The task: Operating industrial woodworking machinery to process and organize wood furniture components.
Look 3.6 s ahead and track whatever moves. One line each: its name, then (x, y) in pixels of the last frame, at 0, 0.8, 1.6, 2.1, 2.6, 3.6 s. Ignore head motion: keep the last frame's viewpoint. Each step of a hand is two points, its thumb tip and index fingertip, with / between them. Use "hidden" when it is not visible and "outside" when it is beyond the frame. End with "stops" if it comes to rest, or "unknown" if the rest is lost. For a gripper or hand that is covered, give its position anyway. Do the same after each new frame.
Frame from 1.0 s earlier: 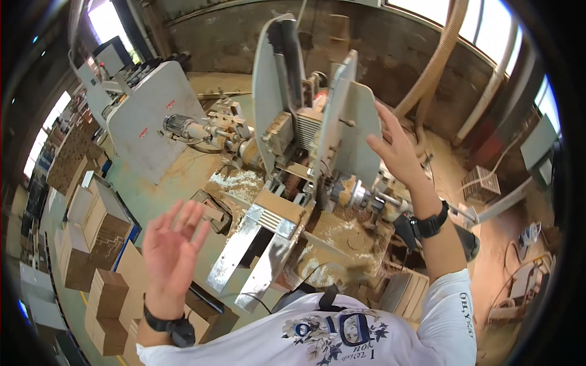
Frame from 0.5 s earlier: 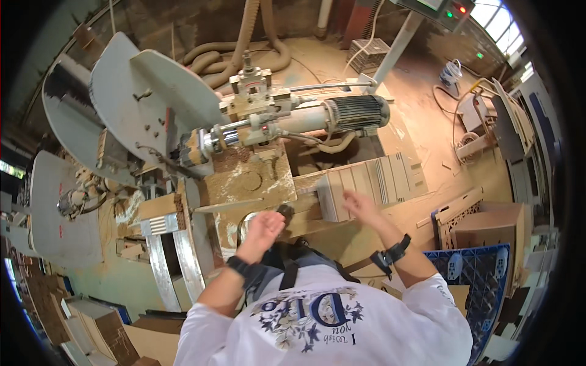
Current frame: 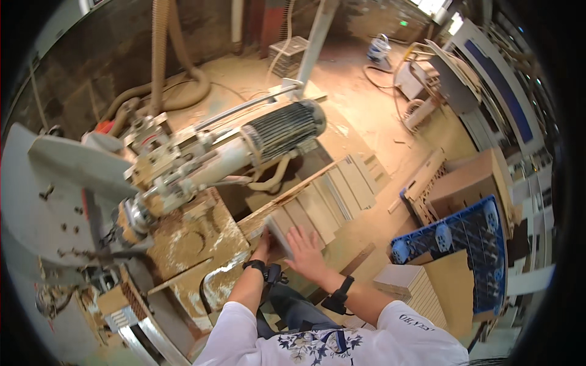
stack of wooden boards: (292, 229) (162, 234) hidden hidden (14, 194) (21, 212)
left hand: (267, 226)/(281, 231) (205, 250)/(217, 240) unknown
right hand: (290, 262)/(293, 234) (207, 268)/(195, 244) unknown

